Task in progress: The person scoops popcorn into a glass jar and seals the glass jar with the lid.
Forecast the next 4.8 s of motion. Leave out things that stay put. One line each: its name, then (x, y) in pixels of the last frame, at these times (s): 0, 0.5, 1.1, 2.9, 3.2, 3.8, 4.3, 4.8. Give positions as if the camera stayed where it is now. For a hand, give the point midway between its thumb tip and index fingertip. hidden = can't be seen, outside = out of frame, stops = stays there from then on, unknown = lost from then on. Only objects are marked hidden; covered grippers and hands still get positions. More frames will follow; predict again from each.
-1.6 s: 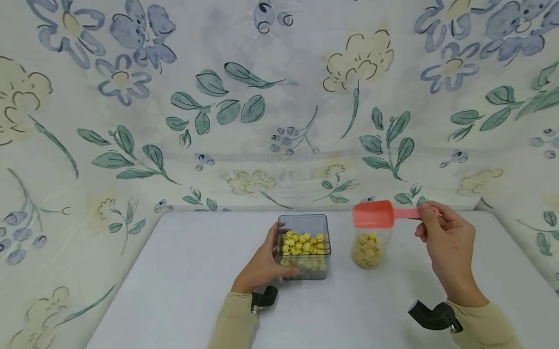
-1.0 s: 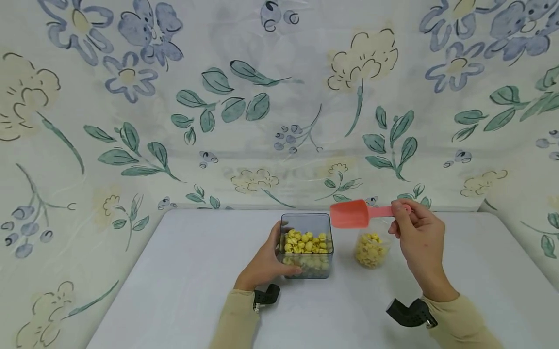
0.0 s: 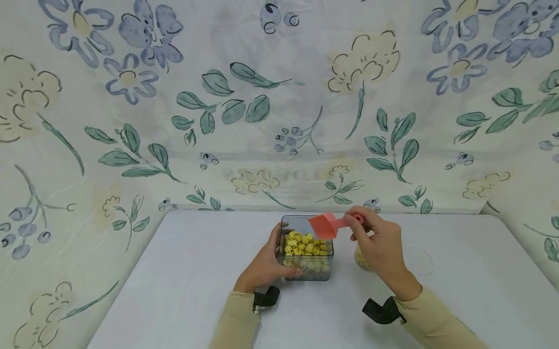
pink plastic scoop: (331, 225) (320, 229) (312, 233) (323, 236) (314, 237) (315, 238) (312, 239) (311, 238)
right hand: (330, 218) (309, 230) (300, 238) (315, 227) (307, 230) (308, 227) (310, 221) (310, 220)

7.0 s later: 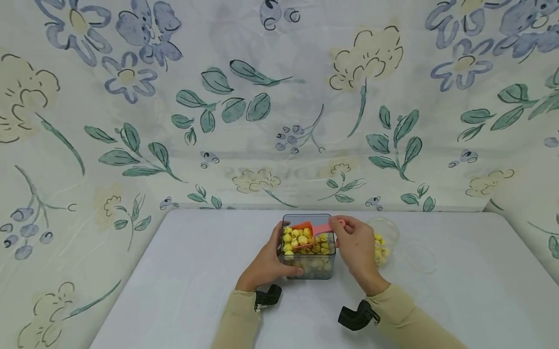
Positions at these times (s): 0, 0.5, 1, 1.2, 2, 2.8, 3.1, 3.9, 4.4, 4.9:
right hand: (317, 217) (320, 217) (326, 219) (326, 220) (328, 222) (328, 224) (330, 223) (322, 222) (328, 221) (332, 224)

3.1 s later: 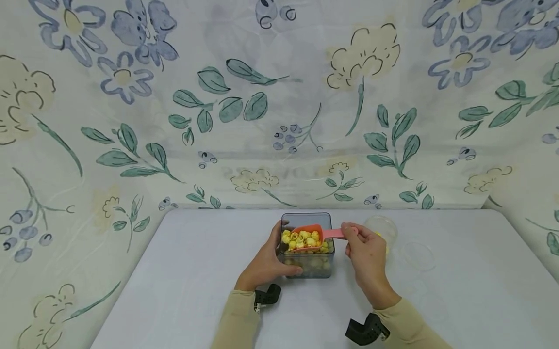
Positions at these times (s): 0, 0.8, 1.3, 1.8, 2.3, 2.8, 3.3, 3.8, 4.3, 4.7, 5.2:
pink plastic scoop: (317, 236) (310, 236) (315, 232) (319, 233) (322, 232) (325, 232) (329, 230) (339, 227) (349, 225) (360, 223) (373, 221)
right hand: (328, 222) (320, 221) (326, 220) (331, 223) (334, 222) (337, 221) (343, 219) (354, 217) (365, 216) (375, 214) (388, 212)

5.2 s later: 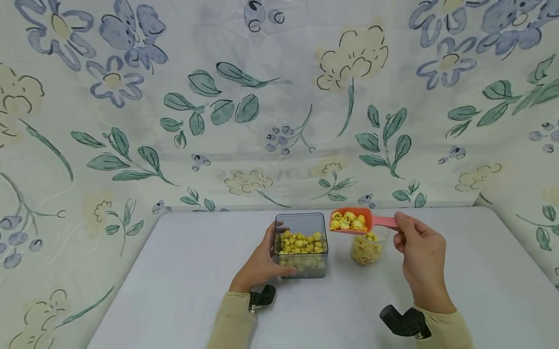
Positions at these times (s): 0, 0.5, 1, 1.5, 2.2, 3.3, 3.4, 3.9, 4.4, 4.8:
pink plastic scoop: (365, 221) (377, 219) (391, 216) (397, 218) (403, 223) (408, 225) (408, 225) (411, 225) (412, 225) (409, 219)
right hand: (380, 212) (391, 210) (407, 207) (413, 207) (420, 212) (427, 212) stops

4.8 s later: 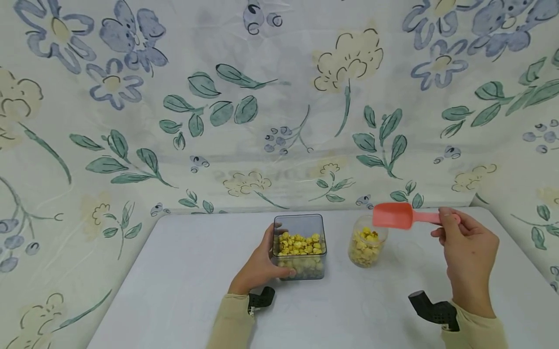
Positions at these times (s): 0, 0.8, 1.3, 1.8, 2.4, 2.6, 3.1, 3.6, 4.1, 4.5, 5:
pink plastic scoop: (406, 216) (372, 217) (355, 220) (337, 222) (321, 226) (319, 226) (312, 228) (309, 231) (306, 237) stops
right hand: (425, 207) (387, 206) (368, 208) (345, 209) (322, 214) (315, 214) (302, 218) (297, 222) (297, 226) stops

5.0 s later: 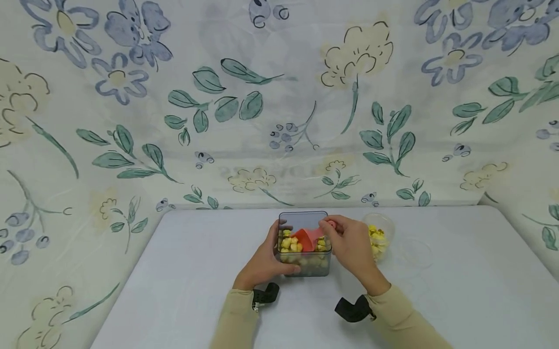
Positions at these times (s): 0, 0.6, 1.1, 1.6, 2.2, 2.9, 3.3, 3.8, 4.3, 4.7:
right hand: (305, 223) (304, 223) (312, 216) (308, 217) (317, 217) (315, 219) (321, 218) (322, 218) stops

